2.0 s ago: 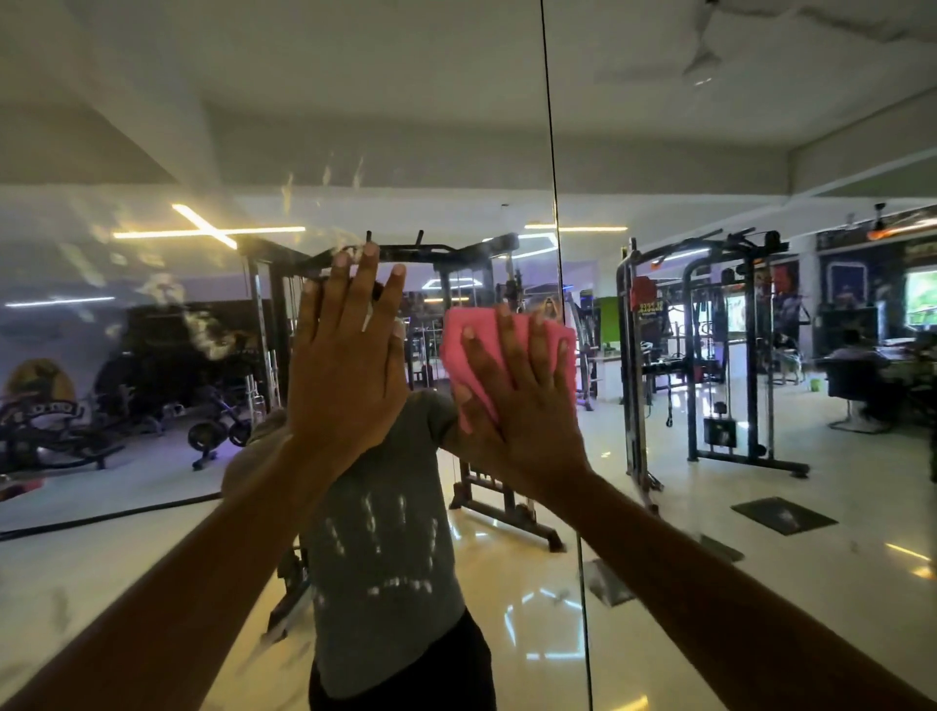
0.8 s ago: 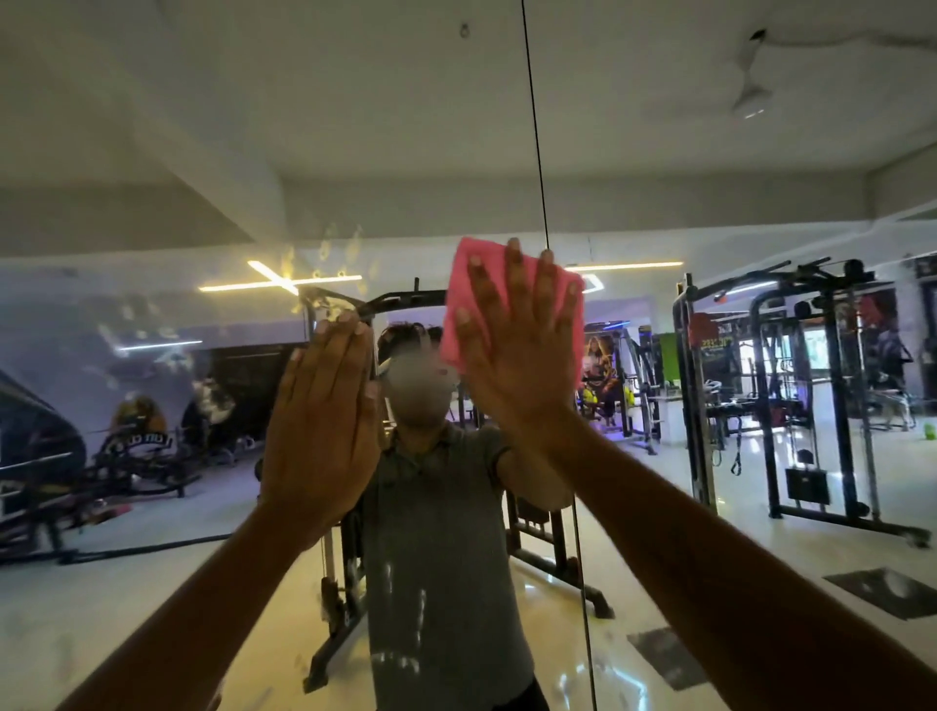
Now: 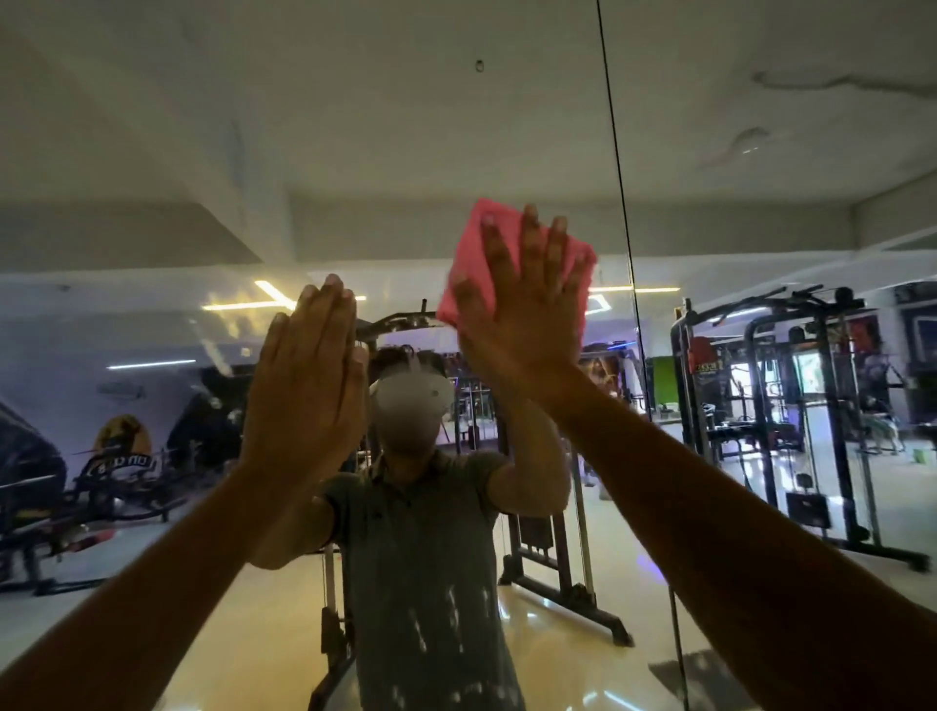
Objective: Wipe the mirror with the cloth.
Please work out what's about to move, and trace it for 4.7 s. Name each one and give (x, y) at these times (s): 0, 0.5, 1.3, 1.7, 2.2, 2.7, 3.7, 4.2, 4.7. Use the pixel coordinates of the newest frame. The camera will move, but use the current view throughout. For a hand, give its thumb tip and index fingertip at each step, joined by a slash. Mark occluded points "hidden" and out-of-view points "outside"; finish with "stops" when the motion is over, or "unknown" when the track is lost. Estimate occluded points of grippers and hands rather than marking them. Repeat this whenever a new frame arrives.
pink cleaning cloth: (518, 276) (425, 349) (490, 358) (512, 288) (431, 352) (447, 276) (494, 428) (556, 376) (496, 317)
left hand: (358, 347)/(343, 303) (319, 344)/(312, 287) (329, 352)/(328, 297) (330, 354)/(332, 302) (312, 344)/(301, 292) (294, 349)/(295, 297) (352, 330)/(341, 281) (393, 353)/(381, 296) (296, 362)/(285, 305)
right hand: (465, 279)/(503, 221) (369, 364)/(380, 291) (455, 374)/(458, 300) (467, 304)/(484, 239) (386, 387)/(367, 322) (413, 283)/(418, 222) (453, 452)/(451, 382) (521, 387)/(528, 323) (452, 322)/(470, 265)

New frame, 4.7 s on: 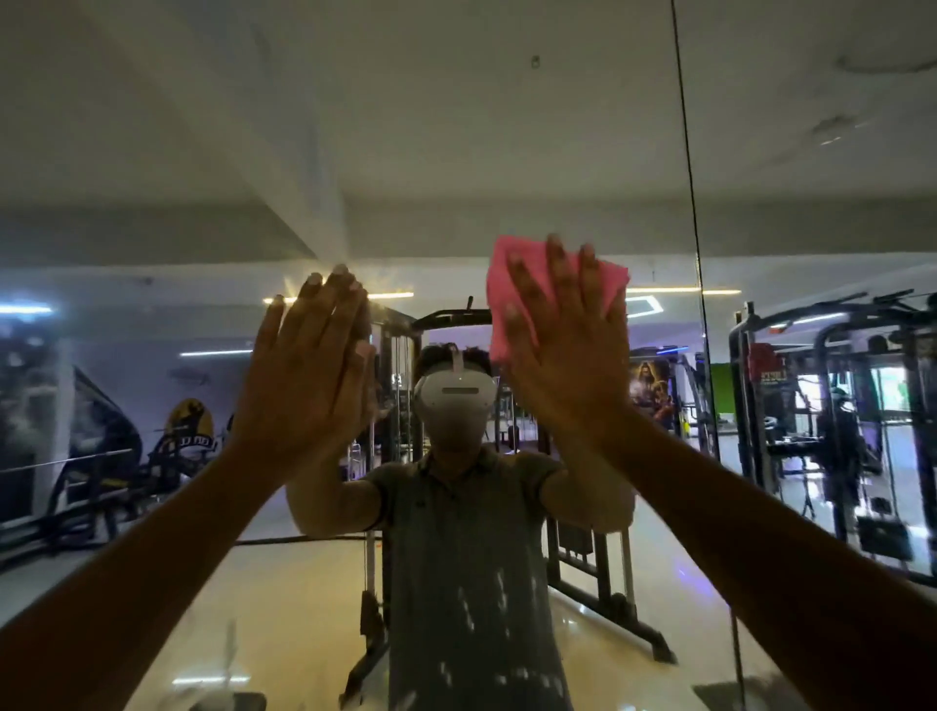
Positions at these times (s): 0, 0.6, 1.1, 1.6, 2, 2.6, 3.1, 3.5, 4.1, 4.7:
pink cleaning cloth: (555, 305) (367, 332) (337, 422) (355, 360) (361, 352) (302, 385) (328, 415) (344, 424) (470, 333) (410, 426)
left hand: (361, 342)/(352, 288) (217, 335)/(223, 284) (195, 342)/(201, 286) (198, 343)/(203, 286) (189, 341)/(198, 287) (183, 343)/(196, 287) (187, 344)/(192, 286) (222, 357)/(223, 292) (280, 371)/(280, 309) (296, 379)/(288, 317)
right hand: (511, 308)/(529, 253) (310, 338)/(334, 272) (302, 439)/(309, 371) (321, 369)/(333, 304) (320, 359)/(340, 296) (259, 393)/(264, 325) (292, 427)/(304, 359) (307, 437)/(310, 370) (419, 326)/(456, 269) (362, 448)/(372, 373)

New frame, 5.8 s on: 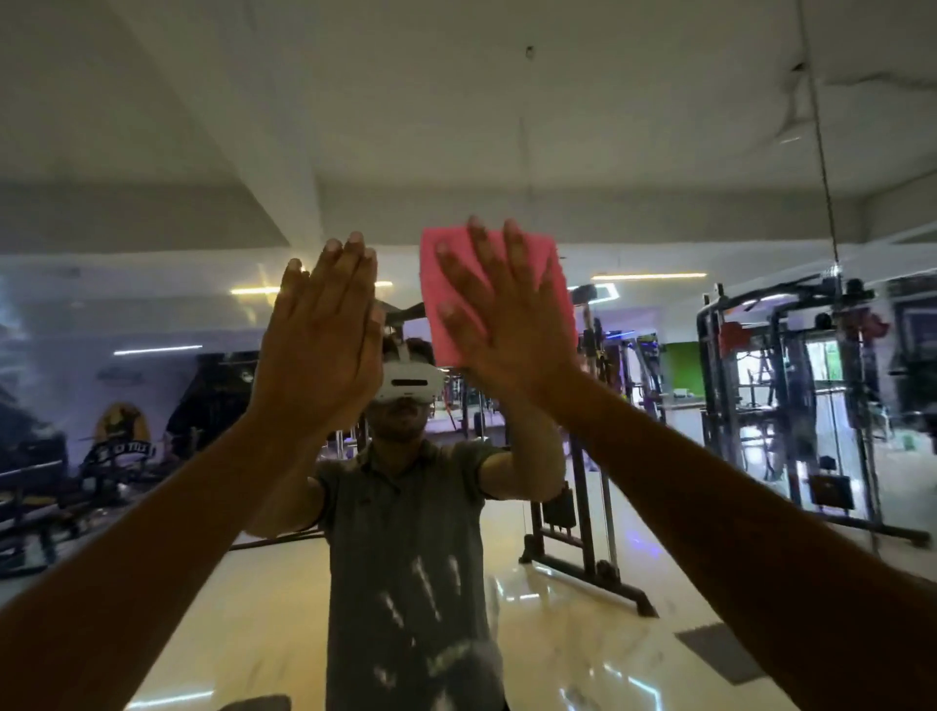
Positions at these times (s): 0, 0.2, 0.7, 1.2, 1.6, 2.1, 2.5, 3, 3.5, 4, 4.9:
pink cleaning cloth: (496, 299) (548, 350) (481, 286) (473, 357) (568, 370) (620, 445) (627, 430) (588, 369) (502, 358) (413, 330) (282, 427)
left hand: (377, 308)/(366, 253) (364, 323)/(356, 264) (350, 326)/(339, 267) (379, 341)/(372, 285) (444, 377)/(432, 316) (488, 411)/(482, 353) (493, 408)/(473, 349) (439, 362)/(429, 301) (299, 340)/(293, 277) (238, 357)/(223, 294) (144, 364)/(153, 299)
right hand: (443, 300)/(453, 239) (512, 355)/(518, 291) (432, 291)/(445, 225) (420, 369)/(426, 302) (521, 378)/(541, 319) (583, 462)/(591, 395) (585, 451)/(592, 385) (554, 380)/(554, 319) (456, 369)/(475, 302) (352, 339)/(376, 271) (240, 462)/(242, 378)

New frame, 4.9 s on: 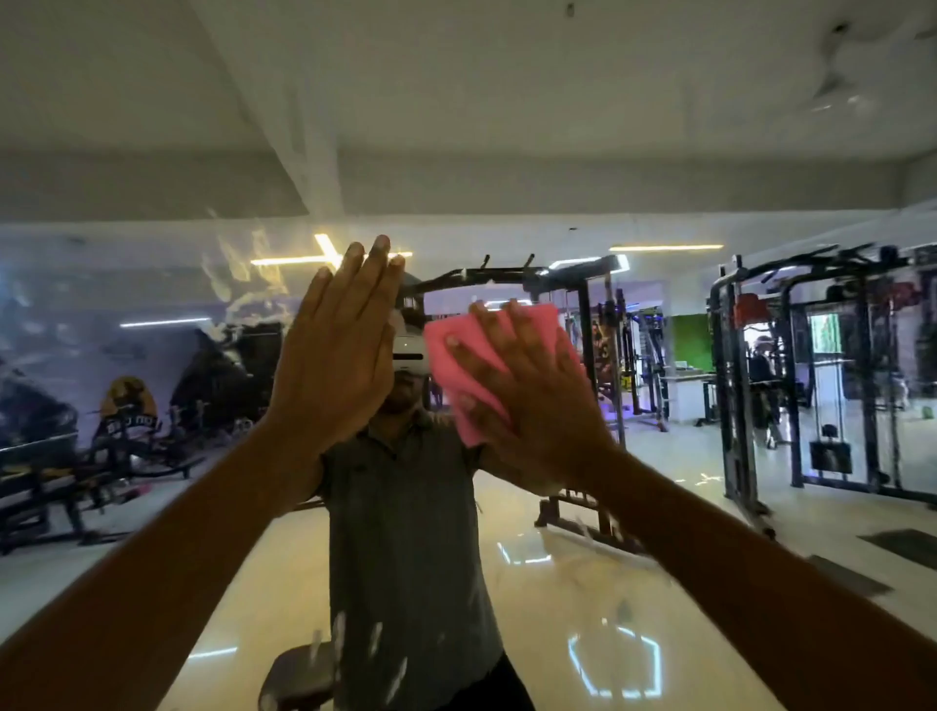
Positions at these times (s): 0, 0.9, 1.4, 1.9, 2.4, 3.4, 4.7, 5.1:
pink cleaning cloth: (502, 371) (528, 250) (511, 322) (584, 316) (590, 322) (568, 233) (535, 233) (558, 314)
left hand: (388, 313)/(389, 256) (392, 312)/(394, 254) (391, 311)/(390, 253) (413, 319)/(406, 256) (490, 309)/(478, 253) (389, 283)/(380, 225) (408, 278)/(396, 220) (419, 287)/(401, 233)
right hand: (465, 401)/(463, 328) (478, 264)/(494, 196) (480, 354)/(465, 287) (541, 329)/(560, 268) (537, 334)/(553, 269) (510, 233)/(540, 170) (486, 236)/(505, 182) (517, 324)/(522, 261)

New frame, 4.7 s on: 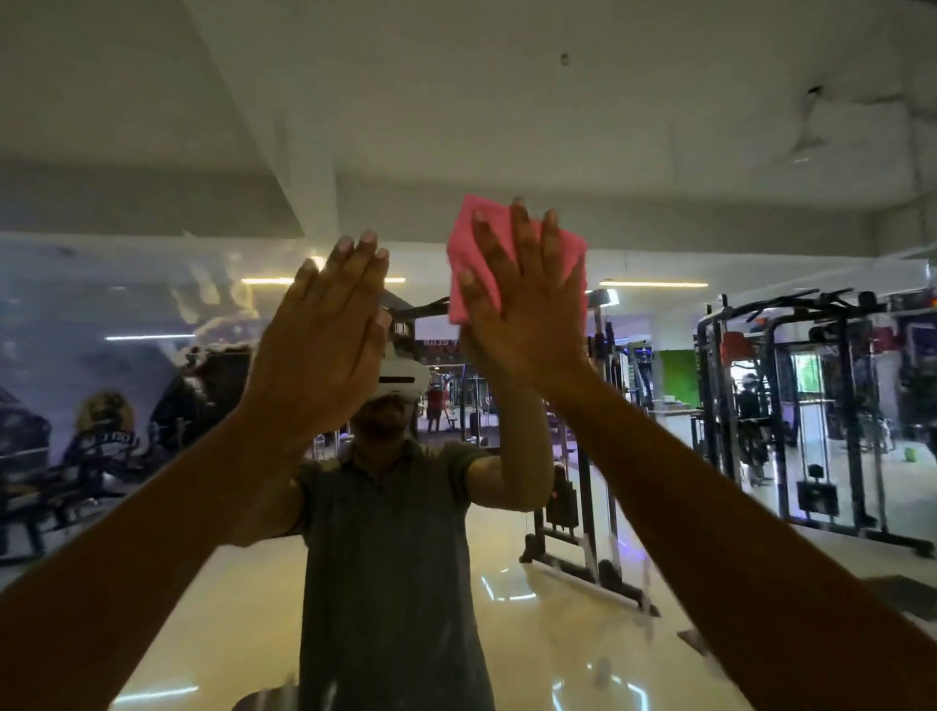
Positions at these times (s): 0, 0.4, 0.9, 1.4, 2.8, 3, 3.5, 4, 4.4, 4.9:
pink cleaning cloth: (517, 268) (540, 351) (502, 321) (326, 290) (241, 316) (249, 319) (166, 288) (145, 269) (187, 255) (204, 435)
left hand: (384, 309)/(376, 249) (395, 318)/(380, 263) (354, 349)/(350, 284) (138, 295)/(136, 232) (33, 288)/(57, 224) (39, 293)/(52, 225) outside outside outside (64, 312)/(82, 243)
right hand: (466, 269)/(489, 216) (496, 360)/(504, 296) (446, 324)/(469, 260) (244, 297)/(281, 221) (167, 312)/(223, 250) (198, 334)/(227, 260) (80, 307)/(130, 224) (66, 284)/(118, 211) (118, 258)/(166, 195) (150, 452)/(150, 378)

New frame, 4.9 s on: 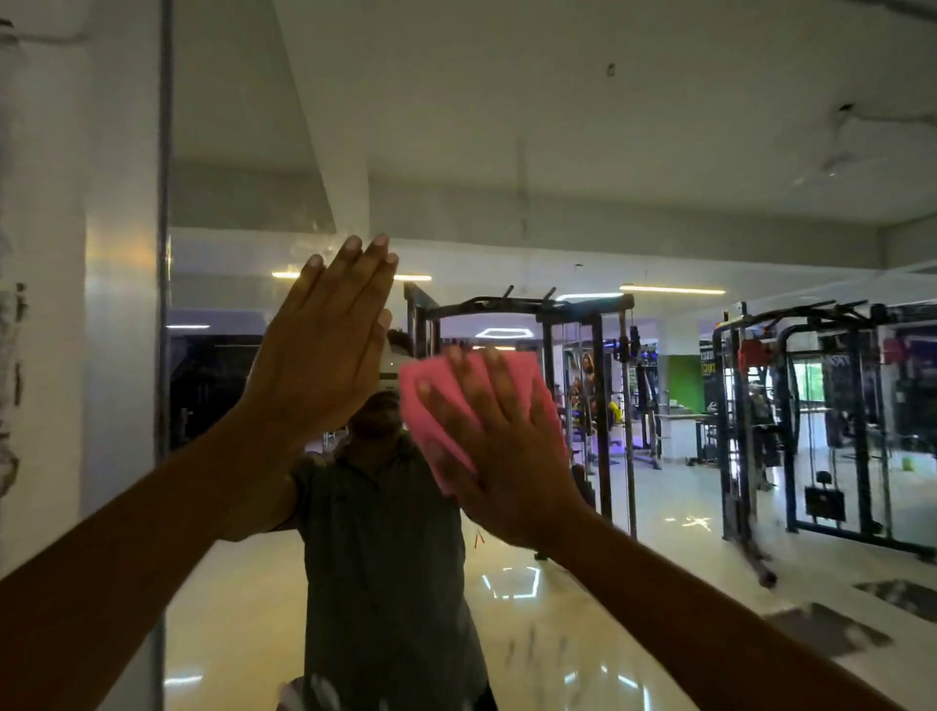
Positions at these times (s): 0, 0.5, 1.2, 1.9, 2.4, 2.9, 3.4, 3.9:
pink cleaning cloth: (480, 418) (578, 370) (572, 353) (451, 342) (376, 257) (264, 300) (361, 384) (326, 359)
left hand: (384, 311)/(385, 252) (408, 333)/(399, 271) (414, 330)/(410, 268) (268, 269)/(271, 210) (176, 280)/(183, 214) (141, 276)/(146, 207) (172, 366)/(189, 298) (183, 383)/(195, 314)
right hand: (436, 432)/(430, 369) (535, 377)/(550, 318) (524, 375)/(546, 302) (417, 354)/(424, 286) (314, 255)/(354, 189) (197, 312)/(221, 235) (306, 401)/(342, 330) (253, 369)/(306, 294)

